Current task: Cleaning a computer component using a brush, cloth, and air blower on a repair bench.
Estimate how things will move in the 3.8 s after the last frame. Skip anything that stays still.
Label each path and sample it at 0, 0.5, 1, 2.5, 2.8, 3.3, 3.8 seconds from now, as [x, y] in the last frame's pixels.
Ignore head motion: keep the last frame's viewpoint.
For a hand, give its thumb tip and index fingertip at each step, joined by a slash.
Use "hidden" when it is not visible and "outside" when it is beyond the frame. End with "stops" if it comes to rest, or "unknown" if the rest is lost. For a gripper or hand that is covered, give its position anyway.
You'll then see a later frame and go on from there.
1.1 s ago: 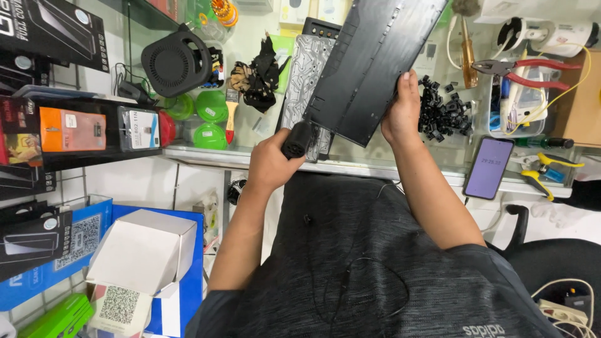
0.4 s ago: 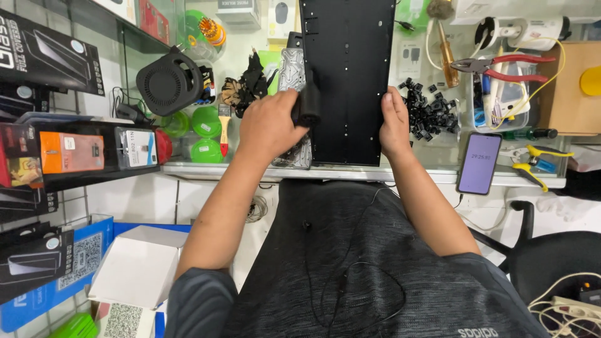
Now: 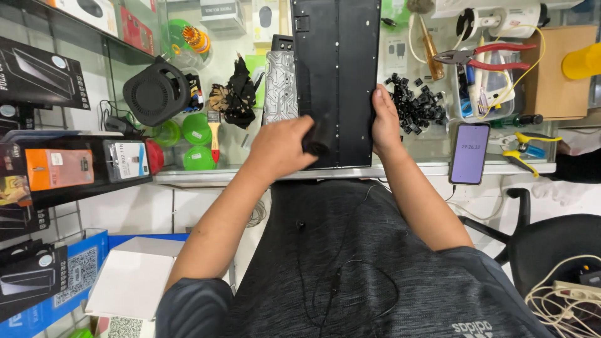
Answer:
black keyboard back panel: [336, 75] [329, 89] [329, 80] [320, 107] [321, 108] [326, 102] [334, 94]
black handheld air blower: [316, 138] [337, 166] [353, 168] [345, 80] [349, 68] [322, 64] [289, 59]
left hand: [315, 156]/[311, 131] [326, 184]/[334, 161] [335, 183]/[347, 154] [336, 103]/[328, 71] [336, 93]/[328, 57] [315, 86]/[301, 58] [284, 81]/[269, 59]
right hand: [379, 90]/[365, 84] [369, 90]/[356, 85] [368, 94]/[358, 87] [361, 110]/[349, 107] [361, 112]/[350, 110] [367, 109]/[354, 102] [374, 105]/[362, 98]

